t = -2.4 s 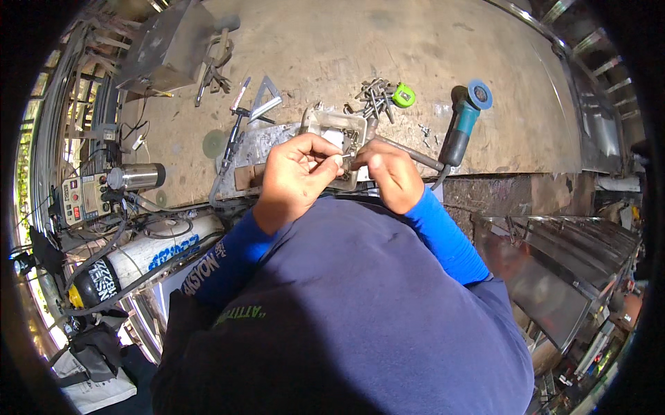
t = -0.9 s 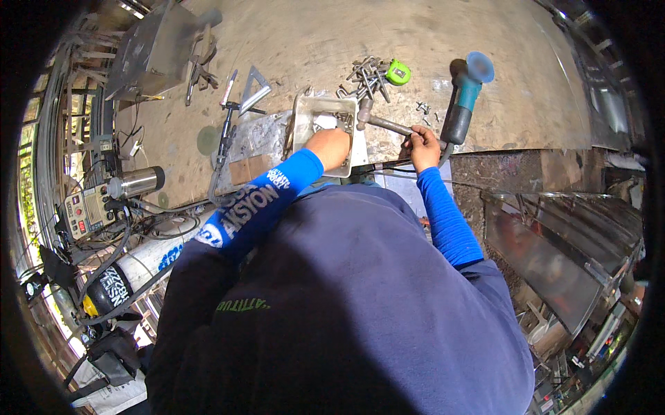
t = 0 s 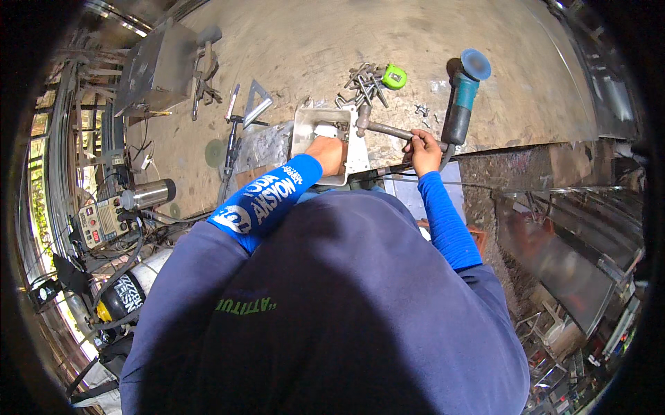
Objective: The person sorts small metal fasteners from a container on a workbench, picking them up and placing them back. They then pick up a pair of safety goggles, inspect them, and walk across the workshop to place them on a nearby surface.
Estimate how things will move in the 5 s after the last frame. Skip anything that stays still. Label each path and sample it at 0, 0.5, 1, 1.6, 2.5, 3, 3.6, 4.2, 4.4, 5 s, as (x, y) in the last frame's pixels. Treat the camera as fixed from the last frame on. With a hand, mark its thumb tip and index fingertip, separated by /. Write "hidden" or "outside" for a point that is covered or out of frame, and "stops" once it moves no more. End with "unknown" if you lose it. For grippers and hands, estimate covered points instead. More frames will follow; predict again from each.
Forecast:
small metal screw: hidden hidden hidden (320, 146) (331, 147) (336, 147) (333, 147) hidden hidden hidden
left hand: (342, 164)/(339, 157) (345, 163)/(342, 158) (327, 166)/(325, 157) (309, 152)/(313, 143) (319, 148)/(323, 141) (329, 153)/(329, 145) (324, 146)/(330, 143) (326, 133)/(320, 116) (319, 131)/(328, 145) (322, 157)/(313, 109)
right hand: (413, 137)/(410, 131) (413, 137)/(409, 132) (377, 151)/(378, 133) (329, 151)/(326, 141) (343, 152)/(341, 142) (342, 146)/(347, 150) (340, 148)/(345, 145) (346, 127)/(347, 152) stops

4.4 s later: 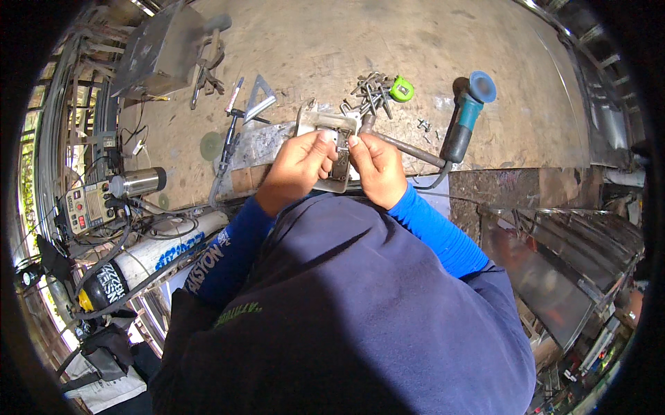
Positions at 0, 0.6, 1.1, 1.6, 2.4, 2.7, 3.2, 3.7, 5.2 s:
left hand: (328, 138)/(335, 153) (328, 165)/(326, 115) (313, 171)/(316, 144) (327, 162)/(328, 157) (325, 158)/(327, 155) (324, 161)/(325, 158) (325, 159)/(326, 155) (326, 161)/(322, 160) (341, 177)/(341, 175)
right hand: (353, 139)/(355, 160) (352, 138)/(353, 158) (407, 142)/(392, 145) (376, 164)/(371, 166) (377, 168)/(373, 170) (376, 167)/(373, 171) (377, 165)/(373, 167) (378, 165)/(373, 167) (351, 187)/(346, 170)

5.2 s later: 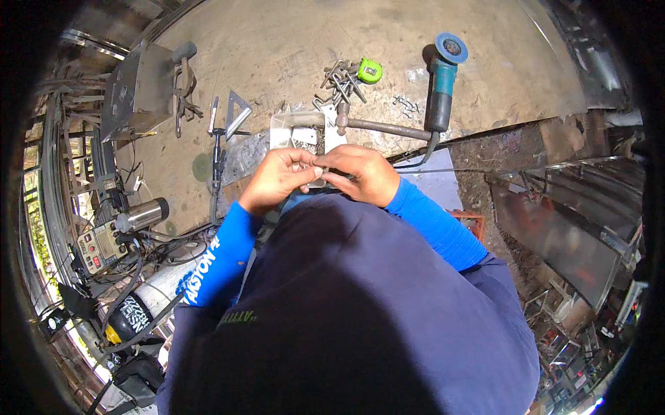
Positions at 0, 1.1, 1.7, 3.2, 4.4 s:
small metal screw: (321, 169) (318, 155) (320, 160) (329, 160) hidden
left hand: (319, 171)/(320, 169) (310, 160)/(316, 153) (313, 162)/(322, 163) (322, 162)/(318, 136) (296, 152)/(296, 148)
right hand: (330, 179)/(320, 163) (325, 156)/(324, 150) (330, 158)/(324, 152) (336, 152)/(336, 163) (407, 121)/(413, 114)

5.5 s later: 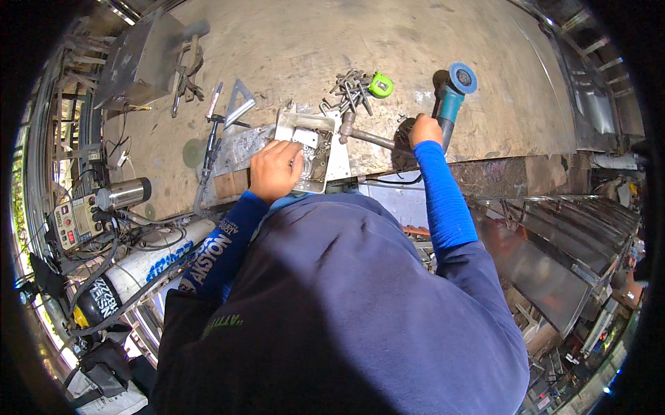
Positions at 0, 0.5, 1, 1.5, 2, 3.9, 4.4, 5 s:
left hand: (300, 154)/(299, 150) (294, 152)/(299, 146) (310, 151)/(307, 150) (326, 148)/(316, 148) (321, 150)/(316, 150) (299, 163)/(306, 162) (299, 171)/(304, 160) (294, 165)/(301, 158)
right hand: (418, 123)/(418, 123) (391, 127)/(391, 122) (376, 160)/(376, 158) (376, 170)/(375, 167) (376, 170)/(375, 167) (323, 179)/(323, 173) (324, 165)/(322, 165) (311, 170)/(310, 161)

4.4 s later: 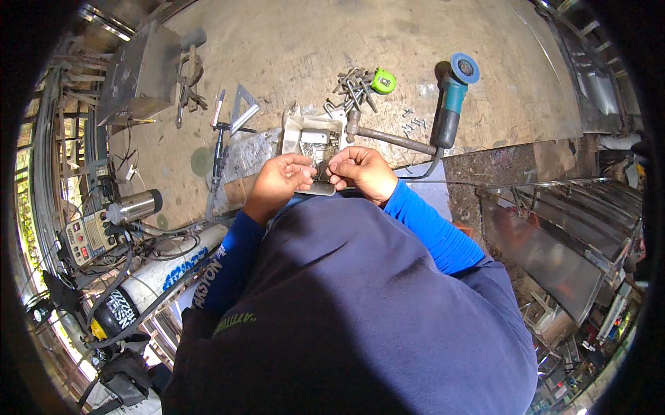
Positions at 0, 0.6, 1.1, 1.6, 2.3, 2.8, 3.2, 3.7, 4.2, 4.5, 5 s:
small metal screw: (315, 169) (312, 162) (321, 175) (324, 169) (334, 166) hidden hidden hidden hidden hidden hidden
small metal screw: hidden hidden hidden hidden hidden hidden hidden hidden (319, 171) (319, 173) (300, 177)
left hand: (309, 173)/(312, 162) (303, 168)/(309, 160) (313, 175)/(319, 171) (322, 174)/(328, 172) (327, 169)/(331, 161) (313, 156)/(314, 153) (329, 153)/(325, 154) (318, 163)/(318, 156) (310, 174)/(309, 168) (311, 177)/(309, 171) (290, 177)/(288, 172)
right hand: (332, 166)/(331, 166) (320, 172)/(318, 163) (328, 179)/(327, 172) (329, 168)/(342, 173) (338, 167)/(343, 173) (419, 126)/(406, 130) (387, 158)/(382, 154) (374, 157)/(371, 153) (332, 172)/(328, 165) (329, 175)/(329, 168) (309, 178)/(309, 172)

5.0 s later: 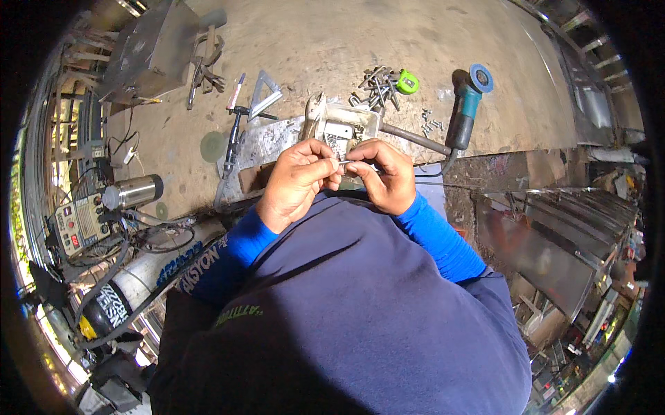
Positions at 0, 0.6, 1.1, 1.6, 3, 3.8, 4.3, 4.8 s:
white plastic container of fasteners: (345, 142) (345, 142) (345, 142) (334, 138) (377, 274) (439, 157) hidden hidden
white cabinet door: hidden hidden hidden hidden (456, 174) (477, 186) stops
left hand: (333, 162)/(331, 157) (299, 171)/(298, 163) (321, 189)/(328, 179) (320, 153)/(314, 136) (456, 215)/(452, 194) (400, 186)/(398, 173) (350, 227)/(350, 205) (287, 274)/(277, 267)
right hand: (351, 164)/(353, 158) (364, 151)/(328, 163) (333, 187)/(330, 181) (422, 139)/(415, 139) (366, 284)/(363, 287) (433, 161)/(429, 165) (417, 152)/(415, 149) (483, 206)/(478, 213)

